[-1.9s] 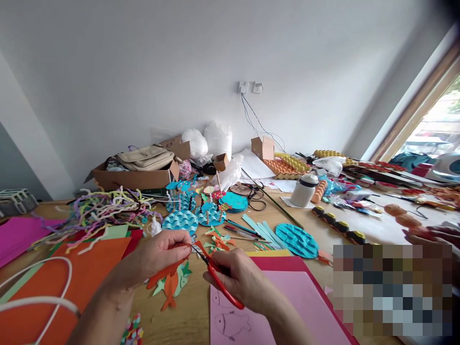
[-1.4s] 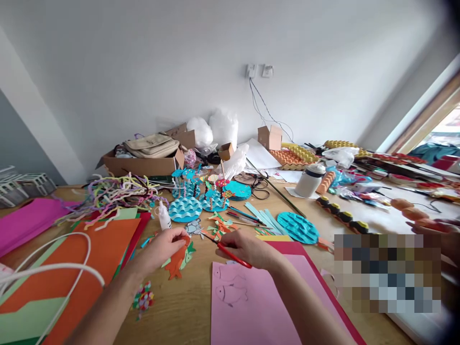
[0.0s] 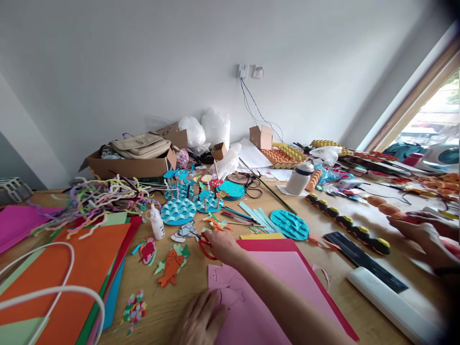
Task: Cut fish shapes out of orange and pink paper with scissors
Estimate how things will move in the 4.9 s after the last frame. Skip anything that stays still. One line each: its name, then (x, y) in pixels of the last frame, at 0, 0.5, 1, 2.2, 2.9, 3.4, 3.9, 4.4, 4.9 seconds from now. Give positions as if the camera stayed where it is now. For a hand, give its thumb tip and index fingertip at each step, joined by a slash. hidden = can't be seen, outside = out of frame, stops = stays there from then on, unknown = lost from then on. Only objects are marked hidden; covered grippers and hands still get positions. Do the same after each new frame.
red-handled scissors: hidden (229, 237) (262, 259) (262, 228) (233, 225) (297, 281) (254, 273) (223, 267) (224, 269)
large pink paper sheet: (267, 297) (267, 297) (267, 297) (273, 293) (254, 267) (224, 212) (198, 173) (185, 176) (185, 181)
left hand: (208, 322)/(227, 307) (211, 330)/(222, 300) (214, 275)/(218, 269) (224, 264)/(226, 250) (234, 263)/(234, 248) (206, 216)/(209, 221) (183, 193)/(178, 181) (173, 195)/(172, 184) (172, 197)/(170, 187)

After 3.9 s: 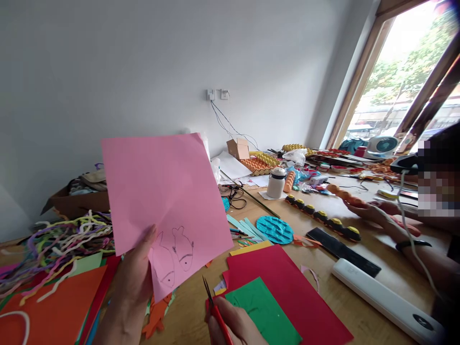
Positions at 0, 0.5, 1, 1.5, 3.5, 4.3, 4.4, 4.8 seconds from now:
red-handled scissors: (237, 294) (208, 295) (210, 298) (213, 294) (241, 299) (220, 289) stops
large pink paper sheet: (165, 203) (152, 209) (154, 214) (154, 215) (165, 217) (167, 223) stops
left hand: (158, 223)/(154, 210) (147, 226)/(147, 214) (147, 229)/(145, 218) (153, 232)/(149, 217) (161, 236)/(157, 226) (164, 238)/(161, 226) (165, 239)/(161, 227) (166, 240)/(165, 228)

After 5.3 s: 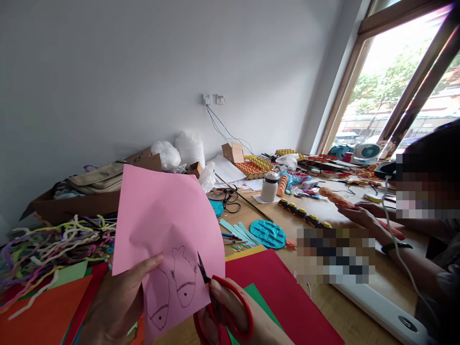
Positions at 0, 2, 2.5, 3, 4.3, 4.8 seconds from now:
red-handled scissors: (216, 295) (218, 289) (219, 288) (220, 294) (255, 326) (248, 333)
large pink paper sheet: (168, 237) hidden hidden (183, 242) (240, 316) (239, 334)
right hand: (216, 277)/(210, 328) (207, 274)/(205, 308) (212, 275)/(201, 289) (210, 284)/(211, 318) (242, 323)/(251, 344) (234, 331)/outside

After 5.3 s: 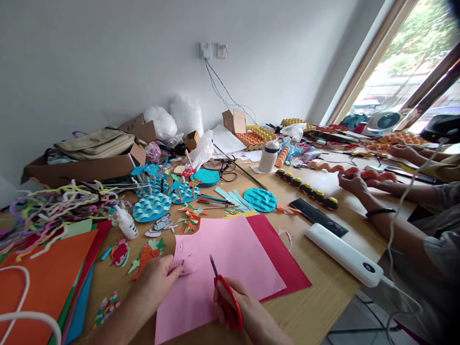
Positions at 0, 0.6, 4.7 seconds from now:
red-handled scissors: (223, 290) (213, 296) (205, 263)
large pink paper sheet: (218, 270) (217, 259) hidden
left hand: (184, 265)/(178, 275) (178, 240)/(182, 231) unknown
right hand: (218, 275)/(216, 301) (213, 283)/(204, 314) (202, 249)/(190, 270)

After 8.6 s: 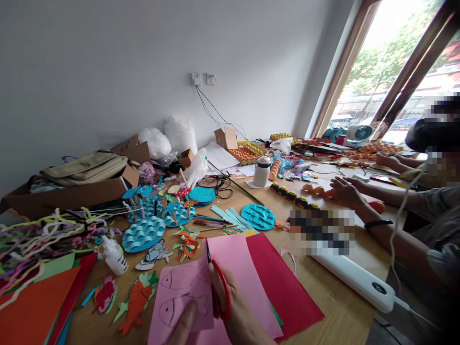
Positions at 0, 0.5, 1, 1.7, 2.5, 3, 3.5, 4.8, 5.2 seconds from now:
red-handled scissors: (218, 278) (236, 264) (244, 275) (275, 265) (313, 265) (289, 262) (263, 258) hidden (218, 237)
large pink paper sheet: (241, 286) (241, 286) (241, 286) (241, 286) (229, 280) (97, 315) outside outside outside
small pink paper piece with two fish drawings: hidden (183, 298) (205, 298) (254, 286) (272, 278) (253, 282) (229, 288) hidden (183, 292)
right hand: (213, 263)/(200, 282) (226, 261)/(237, 269) (228, 286)/(237, 285) (272, 270)/(277, 278) (290, 270)/(293, 263) unknown

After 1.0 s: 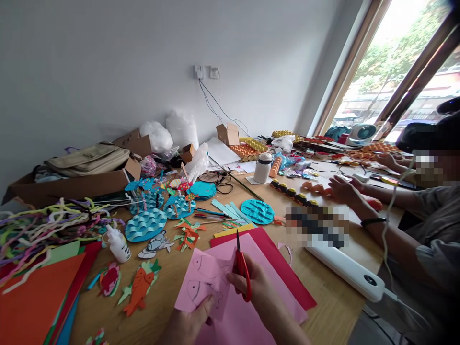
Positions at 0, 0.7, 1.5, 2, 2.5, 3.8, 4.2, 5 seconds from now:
red-handled scissors: (241, 264) (271, 256) (307, 257) (286, 253) (260, 248) hidden (219, 227) (206, 236)
large pink paper sheet: (248, 295) (248, 295) (225, 269) (90, 299) outside outside outside outside
small pink paper piece with two fish drawings: (205, 284) (250, 275) (268, 268) (250, 271) (228, 275) hidden (185, 275) (171, 241)
right hand: (226, 274)/(235, 273) (269, 261)/(273, 269) (286, 260)/(288, 254) unknown

